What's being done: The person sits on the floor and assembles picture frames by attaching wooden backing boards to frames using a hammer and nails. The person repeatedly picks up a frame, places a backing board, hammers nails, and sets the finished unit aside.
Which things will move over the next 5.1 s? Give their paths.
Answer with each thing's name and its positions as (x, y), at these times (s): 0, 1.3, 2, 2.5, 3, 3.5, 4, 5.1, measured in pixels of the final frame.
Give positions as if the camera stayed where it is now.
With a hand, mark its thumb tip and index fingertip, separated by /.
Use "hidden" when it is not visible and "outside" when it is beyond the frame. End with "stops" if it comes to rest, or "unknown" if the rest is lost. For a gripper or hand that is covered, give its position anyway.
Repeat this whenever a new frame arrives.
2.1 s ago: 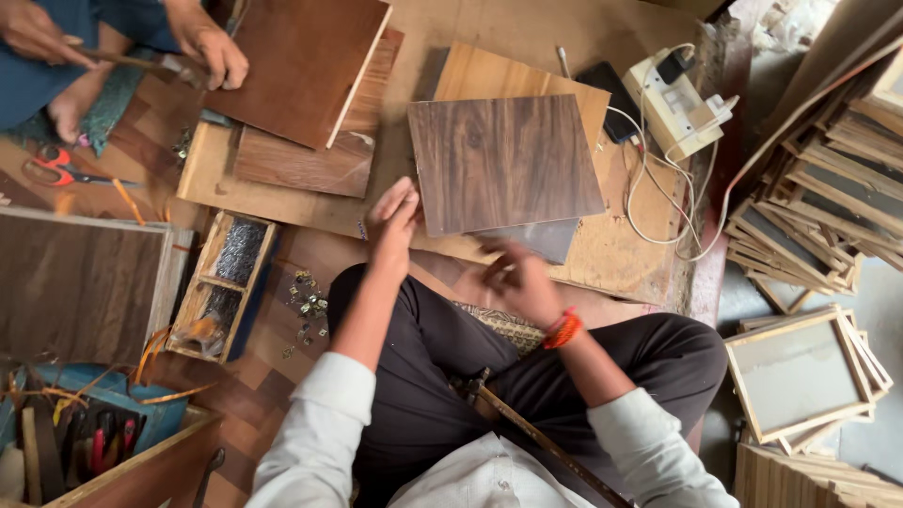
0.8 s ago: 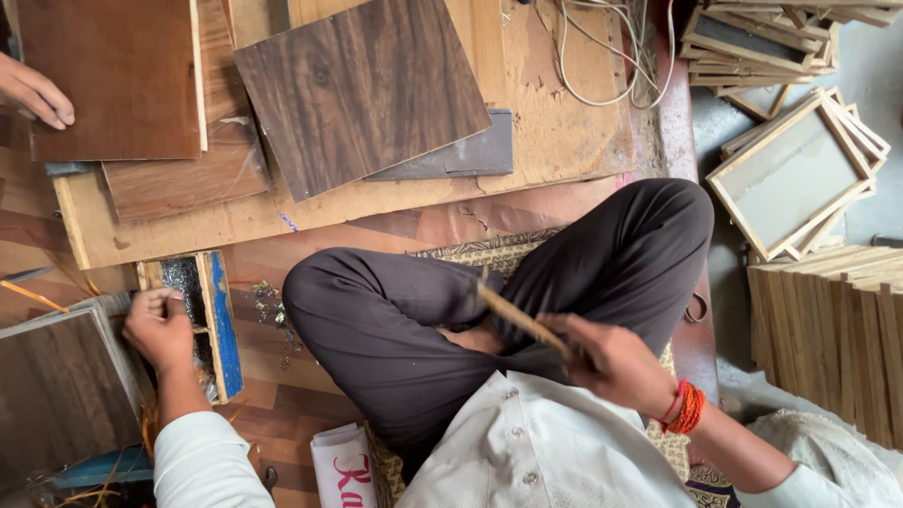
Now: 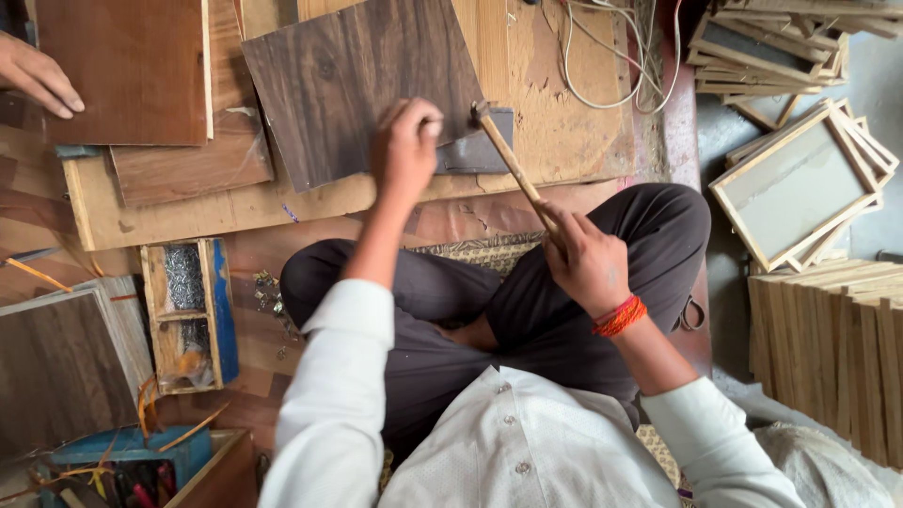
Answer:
wooden-handled hammer: (519, 176) (513, 165) (512, 182) (481, 181) (477, 179) (478, 179) (497, 173) (485, 151)
wooden frame with dark woodgrain backing: (361, 82) (355, 91) (361, 82) (413, 58) stops
left hand: (432, 120)/(434, 118) (440, 133)/(431, 67) (407, 137)/(390, 90) (337, 173)/(326, 146) (207, 291)/(204, 276) (200, 238)/(186, 233) (433, 132)/(425, 129) (415, 137)/(397, 76)
right hand: (544, 237)/(542, 197) (544, 240)/(544, 207) (534, 250)/(529, 204) (505, 248)/(506, 207) (502, 249)/(501, 204) (505, 247)/(507, 204) (525, 243)/(524, 200) (521, 230)/(519, 201)

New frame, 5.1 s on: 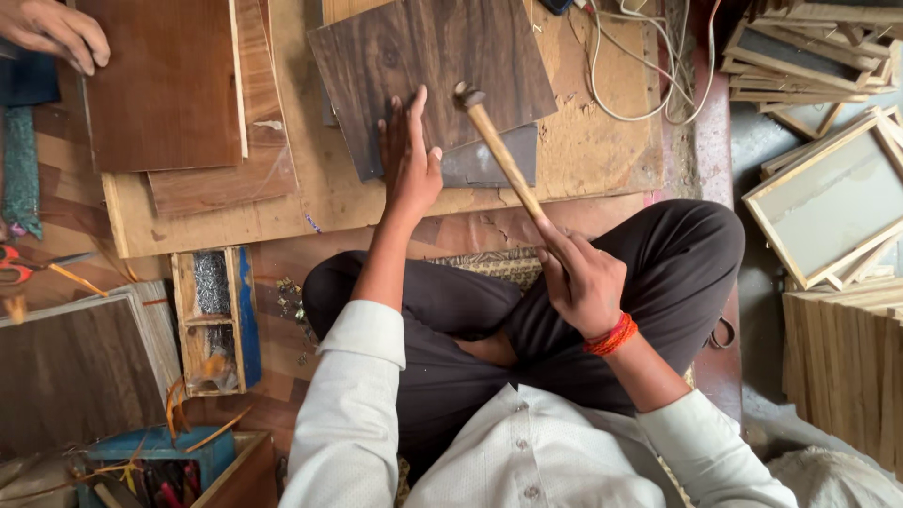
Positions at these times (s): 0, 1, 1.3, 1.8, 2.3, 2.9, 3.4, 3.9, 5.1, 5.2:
wooden-handled hammer: (508, 167) (494, 298) (494, 298) (494, 298) (492, 294) (498, 276) (516, 287) (547, 241) (506, 190) (511, 182)
wooden frame with dark woodgrain backing: (432, 76) (434, 77) (435, 88) (421, 71) (398, 77) (398, 77) (398, 77) (398, 77) (406, 79) (408, 82)
left hand: (436, 149)/(419, 88) (364, 171)/(345, 157) (337, 152)/(339, 150) (389, 190)/(398, 180) (227, 288)/(223, 274) (227, 284)/(223, 282) (204, 259)/(198, 260) (195, 269)/(194, 269) (446, 155)/(434, 157) (444, 155)/(436, 155)
right hand: (543, 248)/(543, 219) (559, 127)/(572, 97) (549, 134)/(549, 105) (446, 187)/(450, 160) (491, 327)/(507, 262) (513, 345)/(510, 279) (527, 352)/(527, 286) (563, 329)/(570, 261) (543, 258)/(534, 228) (548, 258)/(543, 229)

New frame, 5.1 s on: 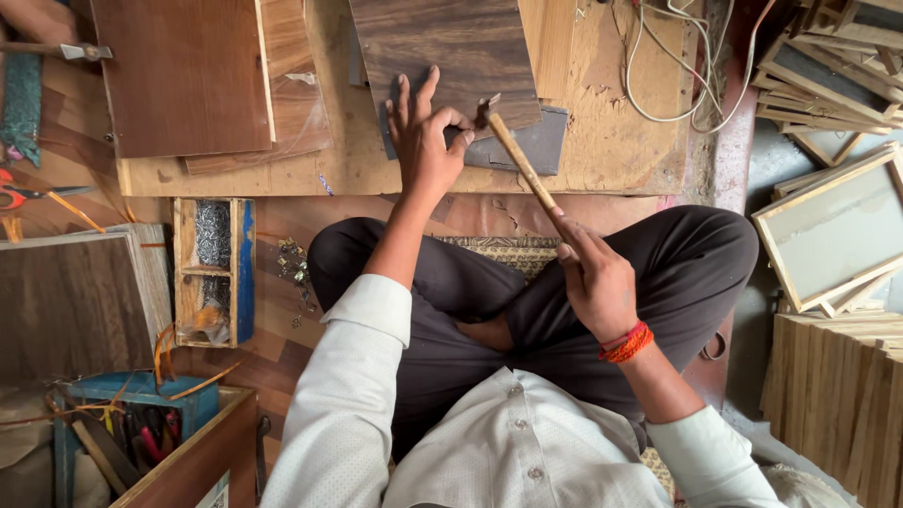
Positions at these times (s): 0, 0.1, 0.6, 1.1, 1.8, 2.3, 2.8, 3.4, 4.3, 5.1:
wooden-handled hammer: (529, 176) (535, 168) (518, 175) (522, 169) (502, 357) stops
wooden frame with dark woodgrain backing: (444, 49) (445, 53) (442, 50) (438, 45) (436, 40) (629, 115) (760, 244) (834, 223) stops
open wooden frame: hidden hidden hidden hidden hidden hidden hidden hidden (799, 238) (597, 210)
left hand: (471, 134)/(459, 134) (469, 134)/(461, 133) (453, 139)/(455, 95) (455, 140)/(454, 86) (391, 130)/(356, 110) (443, 177)/(443, 158) (583, 220)/(596, 208) (510, 239)/(520, 224) (459, 189)/(464, 151) (418, 201)/(398, 186)
right hand: (560, 247)/(556, 215) (565, 247)/(565, 217) (568, 256)/(563, 224) (566, 256)/(564, 227) (555, 383)/(555, 357) (879, 251)/(753, 195) (841, 357)/(840, 332) outside outside (801, 271)/(772, 232)

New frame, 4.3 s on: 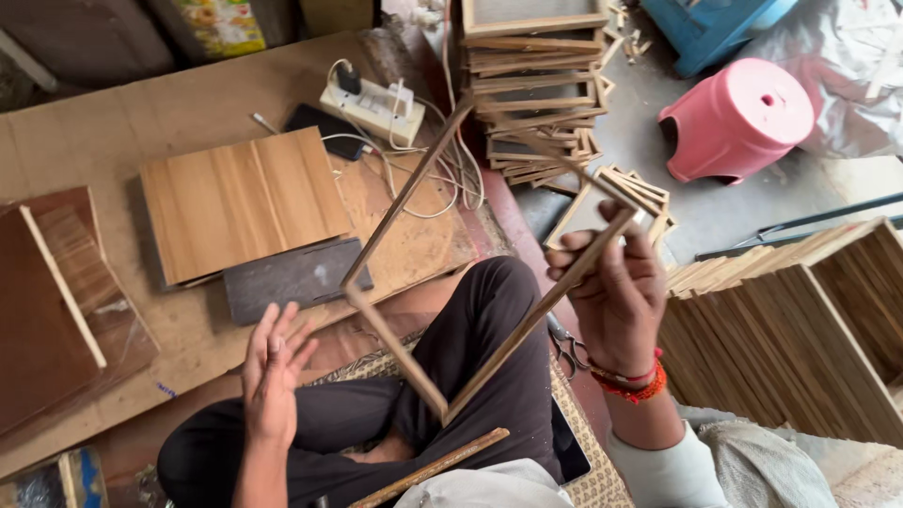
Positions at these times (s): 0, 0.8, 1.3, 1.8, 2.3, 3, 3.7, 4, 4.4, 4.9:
open wooden frame: (487, 261) (390, 302) (335, 324) (248, 216) (236, 219) (223, 235) hidden hidden hidden hidden
dark woodgrain backing board: outside outside outside outside outside outside (223, 235) (247, 226) (234, 233) (227, 235)
left hand: (276, 338)/(275, 305) (246, 365)/(221, 361) (196, 393)/(173, 394) outside outside outside (153, 325)/(112, 314) (185, 320)/(168, 300) (177, 331)/(160, 317) (175, 330)/(160, 323)
right hand: (622, 243)/(607, 203) (533, 278)/(504, 261) (476, 292)/(465, 276) (370, 231)/(359, 225) (347, 249)/(331, 248) (319, 281)/(298, 265) (327, 254)/(331, 212) (353, 263)/(342, 242) (347, 261)/(337, 257) (345, 262)/(333, 258)

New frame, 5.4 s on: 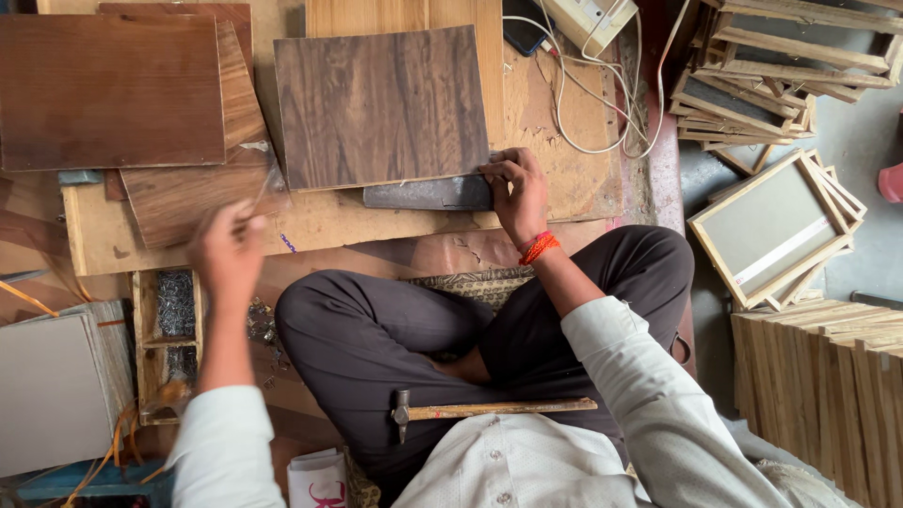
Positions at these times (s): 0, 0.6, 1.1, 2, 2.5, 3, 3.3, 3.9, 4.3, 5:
wooden-handled hammer: (488, 409) (488, 409) (480, 412) (540, 222) (529, 216) (526, 200) (512, 214) (512, 224) (511, 218) (455, 207)
dark woodgrain backing board: (381, 107) (380, 108) (380, 108) (379, 110) (380, 115) (379, 110) (377, 110) (379, 110) (380, 108) (428, 97)
left hand: (256, 216)/(248, 206) (191, 309)/(189, 299) (180, 305)/(178, 307) (466, 177)/(461, 173) (466, 176)/(462, 171) (446, 172)/(460, 149) (447, 169)/(462, 139) (452, 171)/(463, 136) (319, 201)/(305, 182) (364, 193)/(355, 175)
right hand: (493, 175)/(483, 167) (493, 222)/(490, 214) (534, 417)/(509, 387) (554, 287)/(561, 250) (547, 283)/(551, 250) (555, 277)/(555, 242) (544, 289)/(543, 253) (530, 295)/(527, 254) (525, 291)/(524, 250) (483, 281)/(479, 239)

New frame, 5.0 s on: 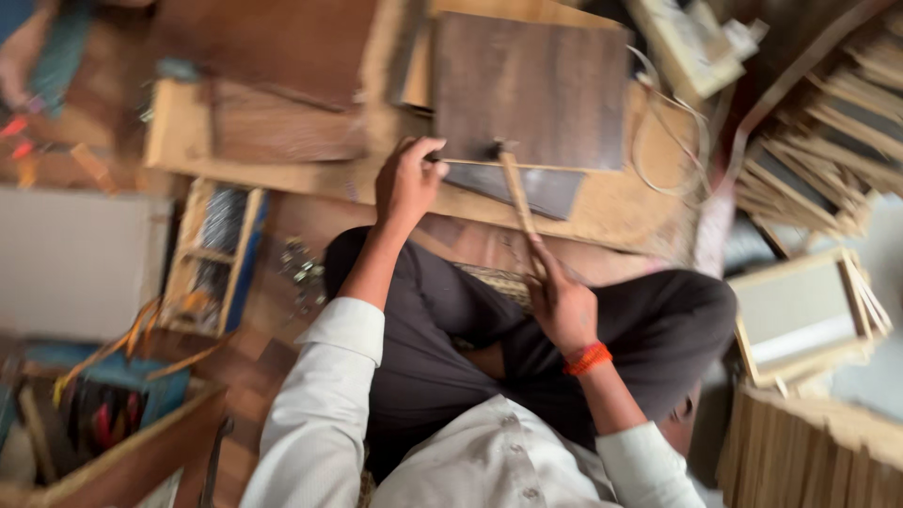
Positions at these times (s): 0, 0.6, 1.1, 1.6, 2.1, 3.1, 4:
wooden-handled hammer: (519, 205) (526, 212) (524, 213) (517, 207) (546, 206) (542, 205) (568, 213)
left hand: (441, 166)/(439, 146) (230, 226)/(233, 221) (365, 149)/(361, 146) (461, 157)/(450, 156) (442, 147)/(448, 139) (439, 154)/(430, 134) (437, 154)/(436, 112)
right hand: (529, 281)/(539, 239) (529, 275)/(539, 235) (535, 279)/(538, 238) (542, 276)/(540, 237) (540, 260)/(537, 229) (558, 265)/(556, 240) (569, 279)/(580, 241)

